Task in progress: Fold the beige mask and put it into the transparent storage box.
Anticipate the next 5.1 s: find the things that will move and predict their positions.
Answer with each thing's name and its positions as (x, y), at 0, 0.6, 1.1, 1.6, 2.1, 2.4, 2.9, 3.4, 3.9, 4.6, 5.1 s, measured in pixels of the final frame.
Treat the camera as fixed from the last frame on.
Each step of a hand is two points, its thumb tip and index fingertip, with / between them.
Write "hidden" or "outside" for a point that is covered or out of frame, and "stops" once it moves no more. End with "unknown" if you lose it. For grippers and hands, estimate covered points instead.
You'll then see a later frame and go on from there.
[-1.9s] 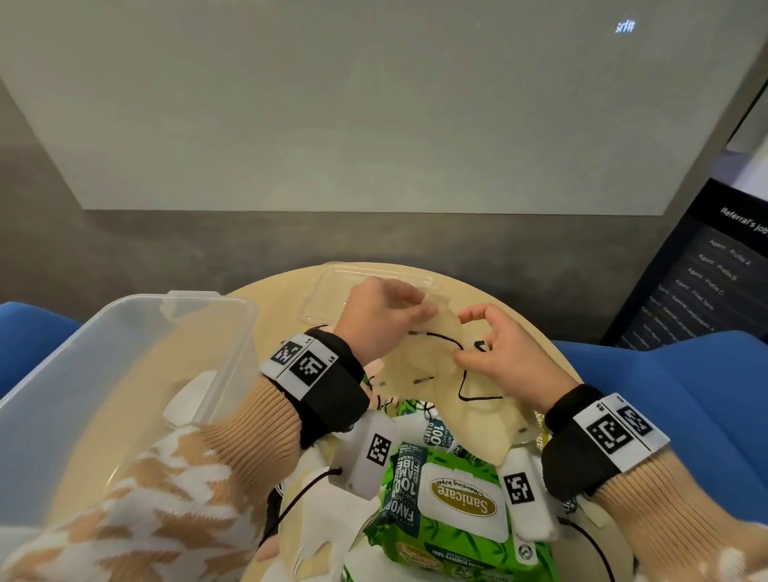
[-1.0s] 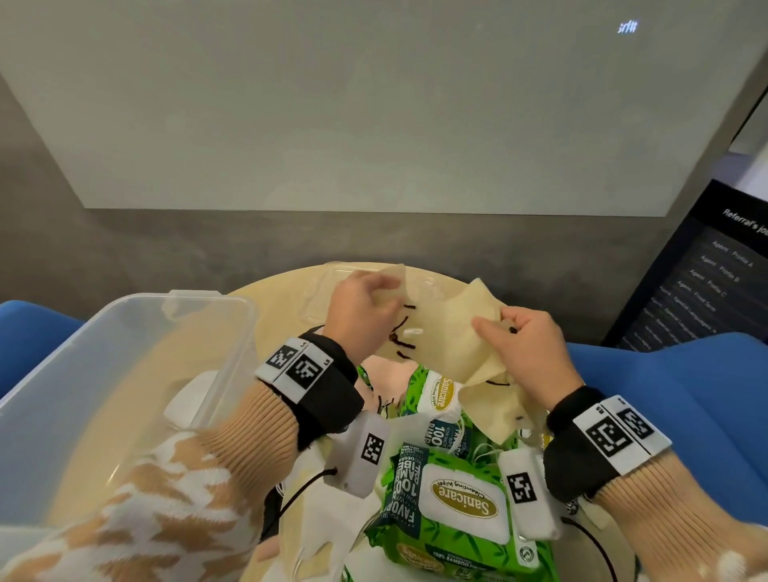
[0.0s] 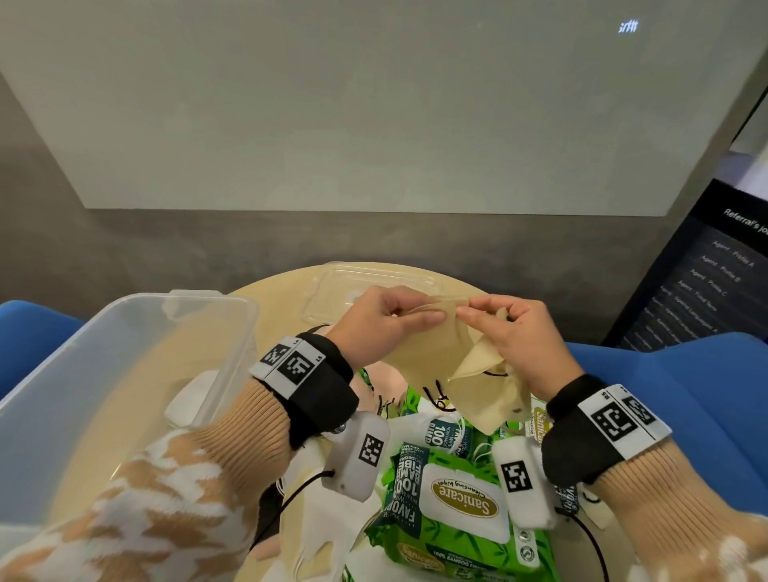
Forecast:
beige mask with black ear loops: (456, 360) (460, 361) (456, 358) (466, 364) (459, 354) (443, 336) (440, 339) (436, 334) (446, 338) (455, 361) (440, 349)
left hand: (442, 312)/(451, 304) (453, 314)/(467, 291) (447, 301)/(439, 291) (467, 330)/(459, 300) (433, 295)/(429, 303) (418, 286)/(414, 296) (425, 299)/(445, 289) (421, 288)/(430, 264) (448, 313)/(442, 288) (461, 330)/(451, 347) (444, 342)/(442, 326)
right hand: (456, 308)/(457, 306) (463, 311)/(453, 307) (462, 309)/(452, 306) (480, 294)/(456, 279) (492, 290)/(471, 273) (492, 289)/(486, 286) (451, 313)/(468, 308) (456, 296)/(465, 300) (459, 289)/(479, 281) (511, 269)/(493, 262) (480, 307)/(481, 296)

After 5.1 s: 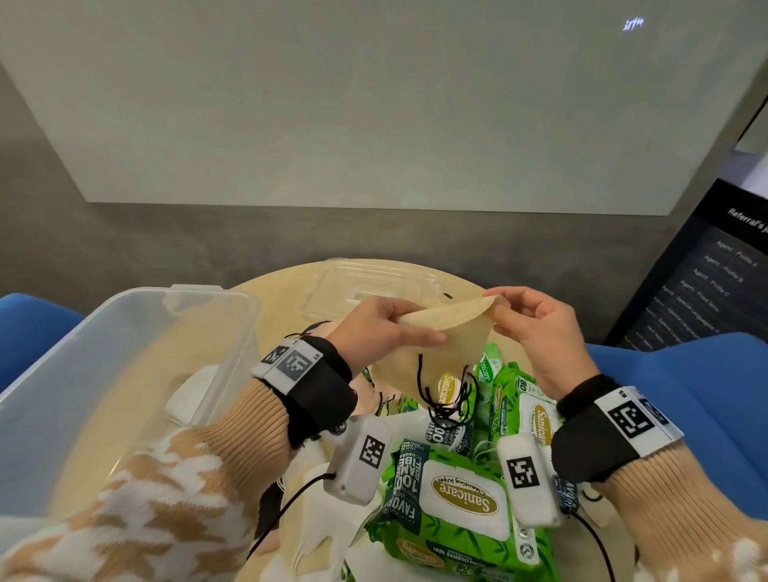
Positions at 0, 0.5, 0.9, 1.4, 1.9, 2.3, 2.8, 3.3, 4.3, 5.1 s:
beige mask with black ear loops: (442, 346) (445, 339) (435, 340) (439, 328) (442, 315) (386, 292) (391, 302) (382, 290) (377, 297) (399, 330)
white face mask: hidden hidden hidden hidden hidden (428, 314) (428, 314) (428, 314) (468, 313) (439, 374)
clear plastic lid: (372, 288) (372, 288) (372, 288) (372, 288) (372, 288) (372, 288) (372, 288) (372, 288) (427, 269) (433, 299)
left hand: (446, 339)/(444, 323) (442, 325)/(437, 299) (445, 317)/(441, 319) (442, 304)/(424, 280) (442, 334)/(448, 328) (385, 306)/(391, 300) (387, 309)/(390, 306) (375, 295)/(378, 292) (374, 303)/(380, 299) (433, 361)/(421, 365)
right hand: (482, 304)/(484, 293) (473, 315)/(474, 286) (467, 307)/(464, 275) (447, 349)/(449, 290) (451, 355)/(444, 306) (510, 373)/(509, 353) (477, 384)/(473, 343) (428, 355)/(414, 309) (477, 298)/(488, 307) (480, 372)/(473, 361)

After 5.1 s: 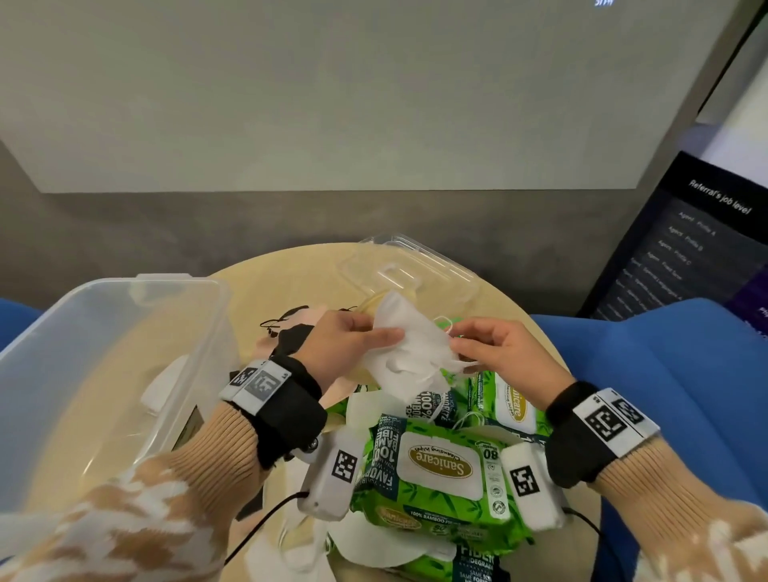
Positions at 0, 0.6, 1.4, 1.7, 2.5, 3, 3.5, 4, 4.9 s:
beige mask with black ear loops: (370, 307) (330, 300) (329, 334) (322, 348) (325, 380) (322, 377) (346, 365) (339, 353) (351, 339)
white face mask: (410, 348) (374, 337) (359, 314) (357, 322) (351, 344) (346, 338) (369, 324) (361, 318) (373, 301)
white face masks with white ear loops: (372, 408) (372, 408) (372, 408) (372, 408) (382, 477) (413, 441) (443, 366) (437, 366) (459, 336)
large green Sanicare wipes pack: (438, 478) (431, 479) (477, 321) (475, 335) (523, 350) stops
left hand: (404, 335)/(394, 340) (365, 324)/(362, 325) (351, 311)/(341, 258) (344, 316)/(359, 275) (331, 334)/(349, 320) (331, 332)/(345, 316) (355, 324)/(368, 300) (351, 320)/(346, 263) (341, 299)/(333, 257)
right hand: (451, 343)/(444, 333) (431, 534)/(411, 410) (467, 353)/(488, 269) (464, 363)/(491, 297) (397, 509)/(381, 454) (427, 416)/(417, 407) (458, 331)/(457, 319) (385, 332)/(397, 292) (447, 295)/(450, 290)

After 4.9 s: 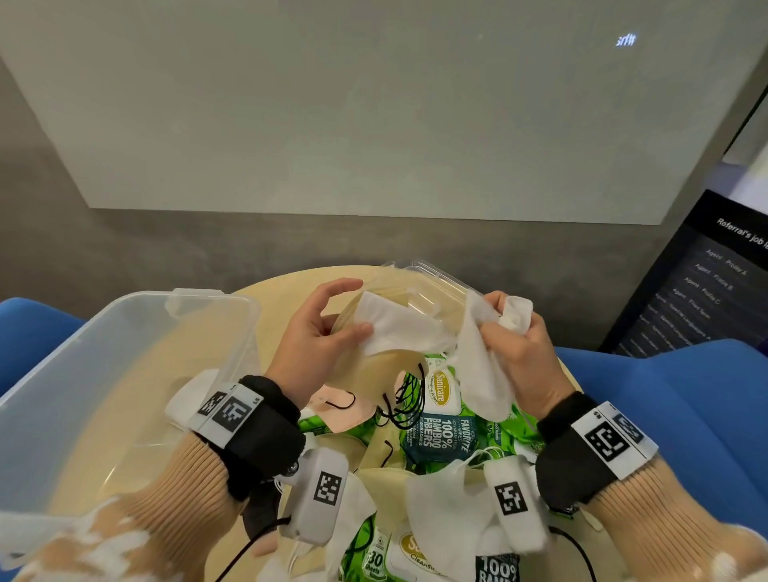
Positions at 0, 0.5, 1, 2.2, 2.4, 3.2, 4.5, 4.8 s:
beige mask with black ear loops: (378, 364) (378, 368) (388, 348) (410, 362) (407, 351) (416, 353) (392, 352) (393, 365)
white face mask: (402, 328) (414, 334) (457, 309) (467, 314) (459, 321) (465, 317) (446, 332) (433, 319)
white face masks with white ear loops: (484, 366) (456, 398) (493, 363) (482, 375) (486, 361) (483, 371) (473, 381) (472, 382)
left hand: (370, 324)/(365, 283) (381, 320)/(391, 281) (362, 334)/(378, 295) (410, 320)/(417, 312) (401, 319)/(410, 311) (408, 302)/(405, 283) (414, 310)/(418, 312) (418, 312)/(413, 320)
right hand: (475, 326)/(478, 321) (409, 361)/(411, 304) (470, 313)/(481, 322) (439, 318)/(439, 285) (455, 309)/(468, 283) (444, 315)/(446, 283) (462, 326)/(468, 270) (450, 329)/(456, 278)

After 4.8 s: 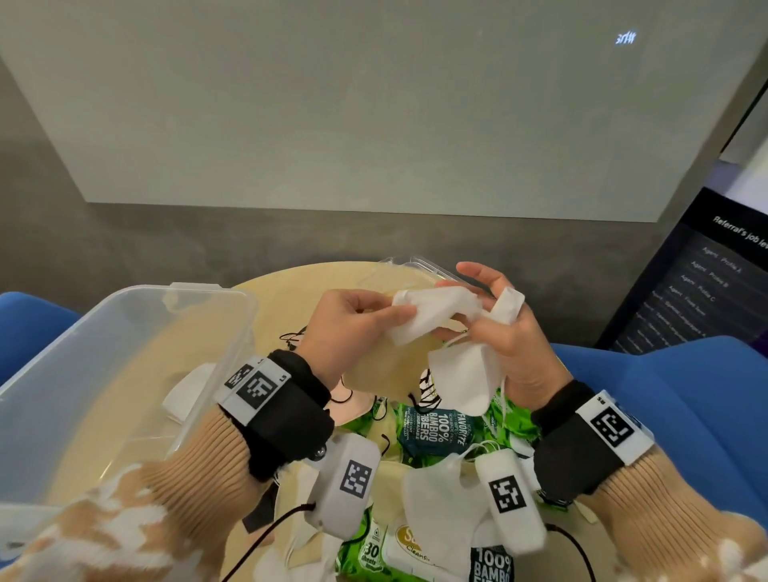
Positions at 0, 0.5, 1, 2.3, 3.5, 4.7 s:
beige mask with black ear loops: (390, 358) (382, 357) (380, 314) (390, 307) (383, 352) (421, 350)
white face mask: (430, 312) (423, 304) (445, 307) (450, 327) (428, 328) hidden
white face masks with white ear loops: (468, 374) (497, 378) (505, 377) (508, 372) (496, 375) (492, 373)
left hand: (415, 305)/(410, 314) (400, 299)/(400, 314) (404, 273)/(411, 282) (418, 309)/(414, 290) (423, 302)/(424, 306) (439, 307)/(413, 278)
right hand: (446, 322)/(453, 271) (444, 334)/(457, 279) (471, 305)/(473, 303) (466, 295)/(491, 298) (450, 300)/(459, 281) (457, 272)/(440, 291)

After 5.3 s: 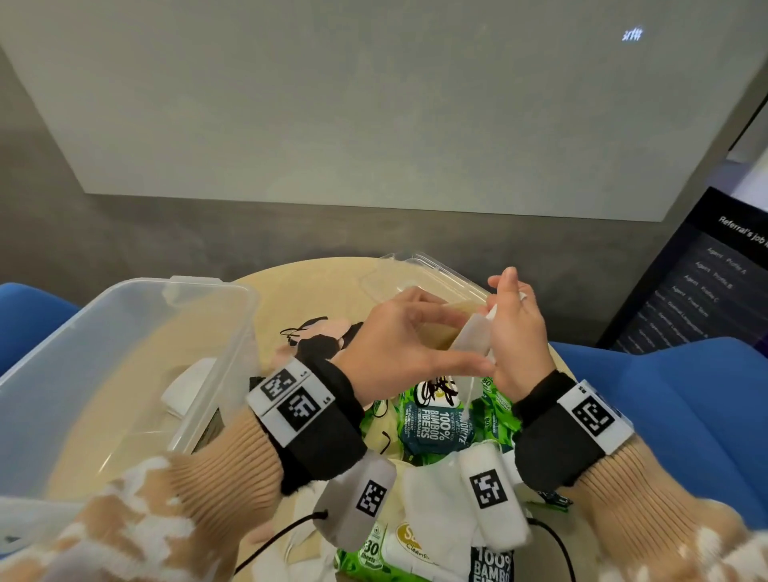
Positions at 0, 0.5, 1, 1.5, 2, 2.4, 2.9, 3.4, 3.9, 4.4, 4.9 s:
beige mask with black ear loops: (438, 338) (390, 359) (353, 341) (365, 352) (365, 363) (368, 362) (372, 342) (388, 353) (360, 340) (360, 339) (348, 351)
white face masks with white ear loops: (474, 346) (460, 328) (453, 326) (446, 337) (431, 354) (434, 350) (465, 326) (441, 323) (435, 306) (452, 302) (429, 321)
left hand: (489, 362)/(477, 325) (430, 301)/(417, 309) (386, 275)/(385, 282) (399, 291)/(398, 301) (416, 303)/(419, 315) (419, 307)/(426, 309) (378, 299)/(396, 297) (438, 264)/(426, 308) (398, 286)/(388, 287) (393, 286)/(391, 286) (398, 293)/(388, 296)
right hand: (513, 266)/(484, 271) (508, 260)/(466, 298) (486, 312)/(486, 301) (486, 302)/(489, 275) (430, 325)/(436, 274) (429, 321)/(430, 285) (483, 283)/(500, 282) (454, 310)/(453, 316) (473, 301)/(482, 273) (504, 297)/(496, 282) (515, 308)/(526, 324)

